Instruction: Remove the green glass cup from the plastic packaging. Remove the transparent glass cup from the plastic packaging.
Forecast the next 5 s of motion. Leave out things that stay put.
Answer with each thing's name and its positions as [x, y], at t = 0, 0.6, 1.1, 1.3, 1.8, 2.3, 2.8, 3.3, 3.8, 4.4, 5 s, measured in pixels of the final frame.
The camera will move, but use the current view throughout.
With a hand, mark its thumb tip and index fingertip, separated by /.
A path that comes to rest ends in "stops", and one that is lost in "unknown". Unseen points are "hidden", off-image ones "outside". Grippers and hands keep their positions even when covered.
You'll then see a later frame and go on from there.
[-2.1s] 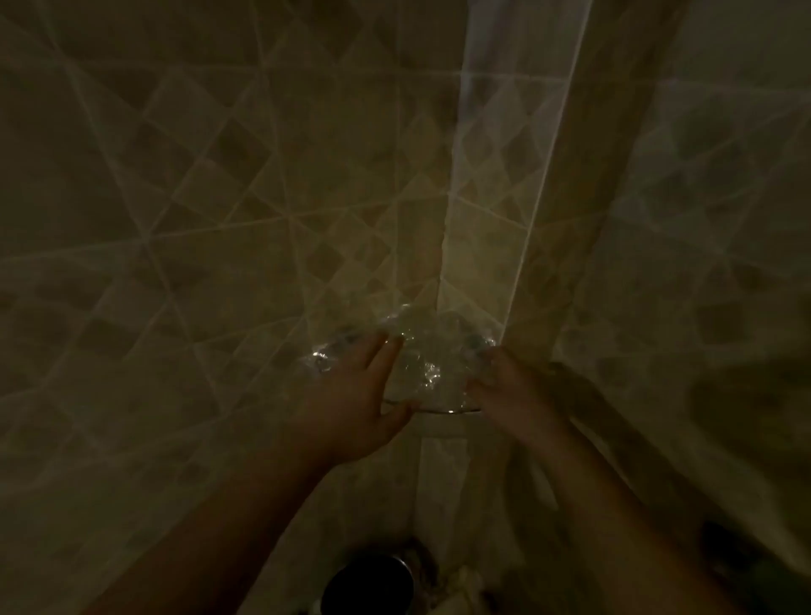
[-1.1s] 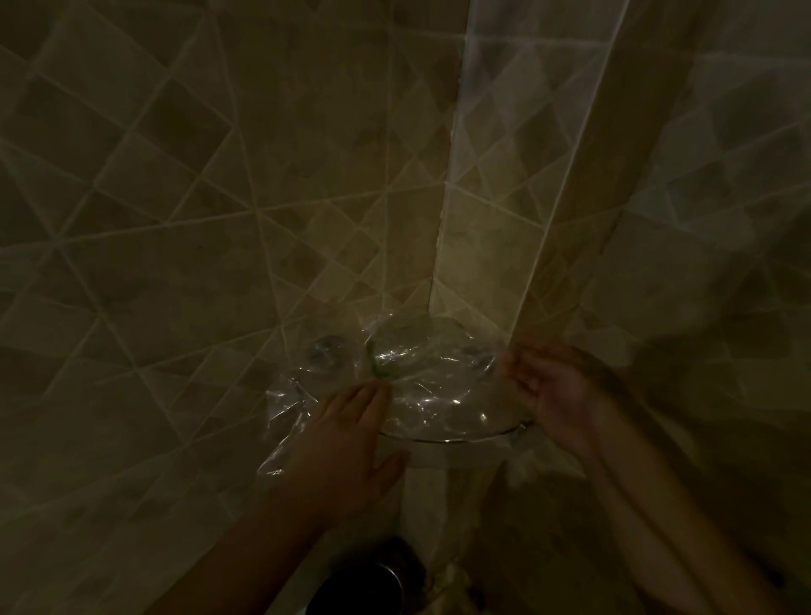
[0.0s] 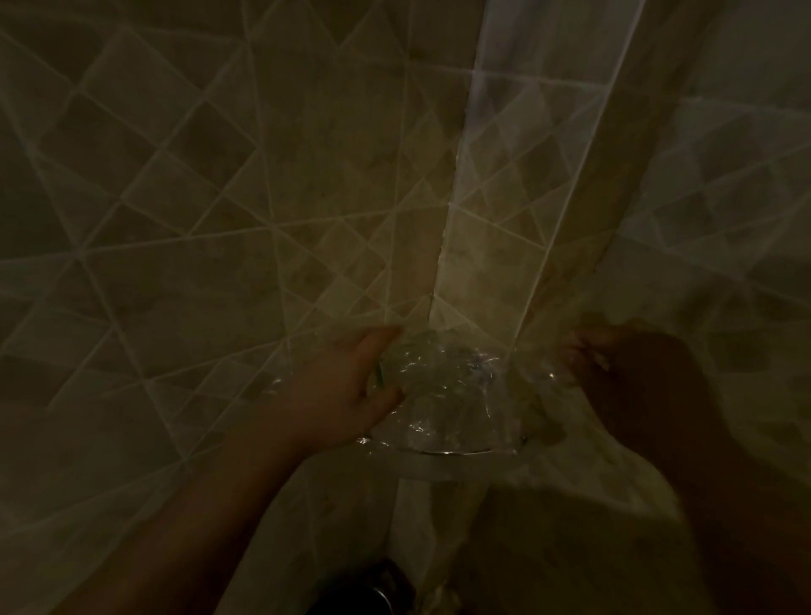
clear plastic bag: [412, 399] [393, 411] [391, 406] [391, 410] [392, 417] [389, 416] [392, 420] [391, 420] [390, 425] [384, 432] [366, 463]
green glass cup: [409, 366] [409, 366] [409, 366] [409, 366] [409, 366] [410, 395] [526, 365] [382, 334] [389, 352] stops
transparent glass cup: [547, 368] [462, 323] [454, 327] [452, 323] [450, 331] stops
left hand: [409, 386]/[405, 329] [444, 396]/[442, 351] [425, 395]/[422, 331] [416, 403]/[408, 337] [399, 407]/[375, 340] [402, 421]/[384, 370] [398, 429]/[380, 391] [401, 435]/[375, 417] [408, 505]/[400, 398] [368, 469]/[409, 422] [339, 537]/[387, 479]
right hand: [567, 344]/[569, 363] [459, 334]/[461, 340] [447, 345]/[448, 352] [444, 342]/[448, 349] [499, 402]/[478, 397] [472, 410]/[456, 407] [529, 387]/[527, 377] [408, 349]/[411, 340] [409, 371]/[407, 355] [396, 369]/[407, 357] [390, 366]/[399, 334]

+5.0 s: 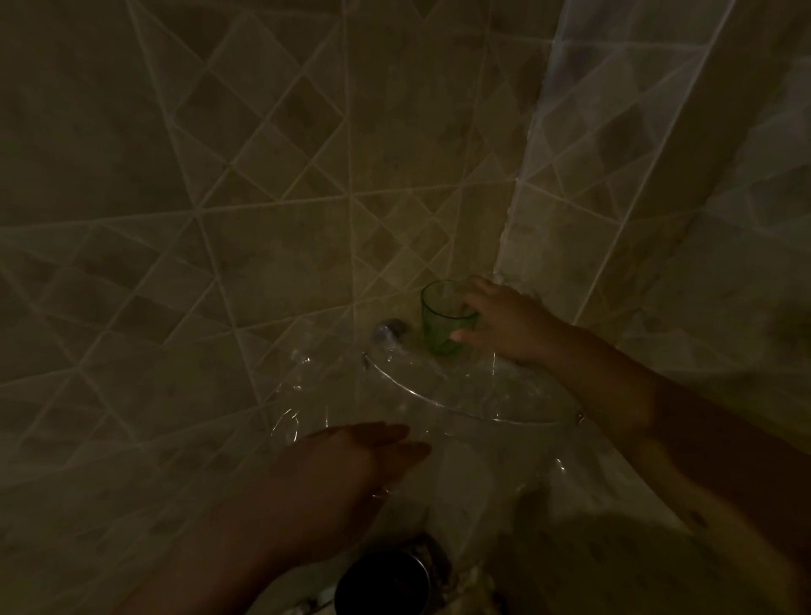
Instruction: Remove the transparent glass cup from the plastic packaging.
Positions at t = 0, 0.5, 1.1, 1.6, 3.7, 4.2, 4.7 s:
clear plastic bag: [424, 418] [436, 382] [468, 411] [468, 411] [463, 426] [483, 468] [507, 464]
transparent glass cup: [509, 307] [509, 307] [509, 307] [498, 308] [490, 298] stops
left hand: [402, 474]/[448, 429] [385, 426]/[423, 382] [467, 391]/[464, 374] [459, 324]/[451, 315] [405, 405]/[430, 410] [393, 421]/[412, 419] [429, 447]/[417, 419]
right hand: [449, 336]/[459, 307] [538, 323]/[530, 306] [511, 343]/[504, 333] [509, 316]/[503, 313] unknown

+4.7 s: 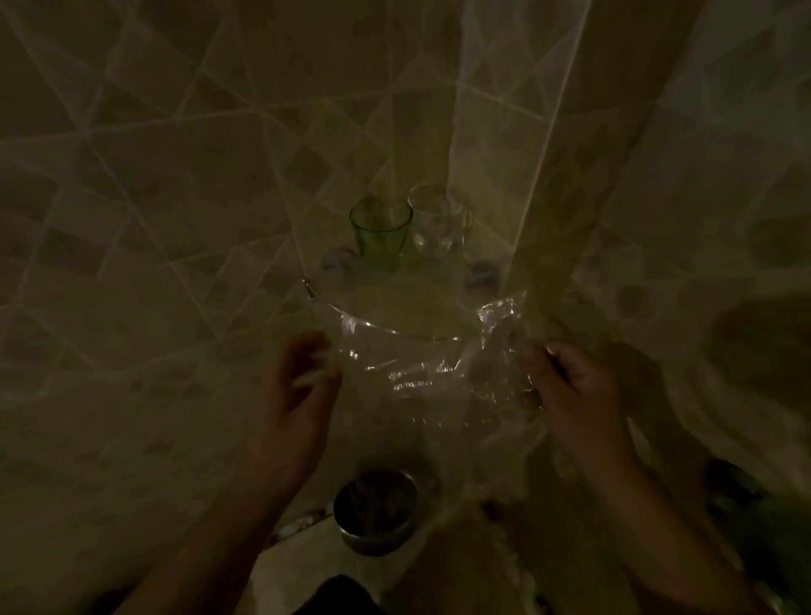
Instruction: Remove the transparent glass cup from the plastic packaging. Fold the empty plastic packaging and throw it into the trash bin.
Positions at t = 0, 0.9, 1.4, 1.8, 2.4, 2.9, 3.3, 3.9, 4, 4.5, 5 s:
clear plastic bag: [433, 374] [404, 394] [426, 403] [428, 416] [448, 424] [447, 411] [455, 389] [485, 361] [480, 345] [473, 394] [466, 419]
left hand: [336, 355]/[326, 330] [467, 318]/[459, 254] [346, 400]/[354, 391] [346, 407]/[357, 422] [328, 386]/[332, 364] [322, 403]/[324, 376] [314, 389]/[317, 376] [426, 290]/[430, 284] [444, 291]/[458, 267] [406, 428]/[405, 381] [391, 412]/[402, 420]
right hand: [522, 348]/[520, 366] [493, 418]/[493, 427] [524, 407]/[525, 439] [534, 392]/[525, 394] [570, 421]/[568, 419] [582, 410]/[627, 369] [607, 398]/[632, 352] [541, 434]/[539, 345] [500, 421]/[487, 379] [526, 408]/[522, 389] [539, 415]/[530, 411]

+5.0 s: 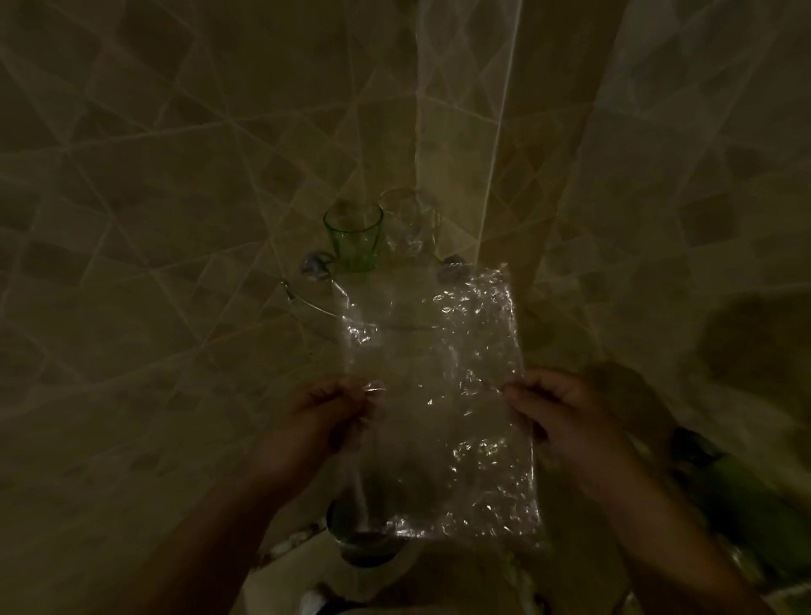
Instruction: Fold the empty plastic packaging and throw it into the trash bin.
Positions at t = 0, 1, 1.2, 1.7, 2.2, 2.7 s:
clear plastic bag: [440, 403] [445, 451] [431, 463] [425, 449] [368, 476] [351, 501]
left hand: [367, 396]/[377, 401] [381, 426]/[373, 398] [371, 446]/[376, 400] [430, 484]/[447, 502] [359, 543]/[364, 538] [342, 554]/[340, 545]
right hand: [503, 390]/[496, 389] [509, 426]/[504, 375] [487, 445]/[477, 424] [456, 457]/[456, 457] [417, 509]/[416, 516] [385, 527]/[379, 526]

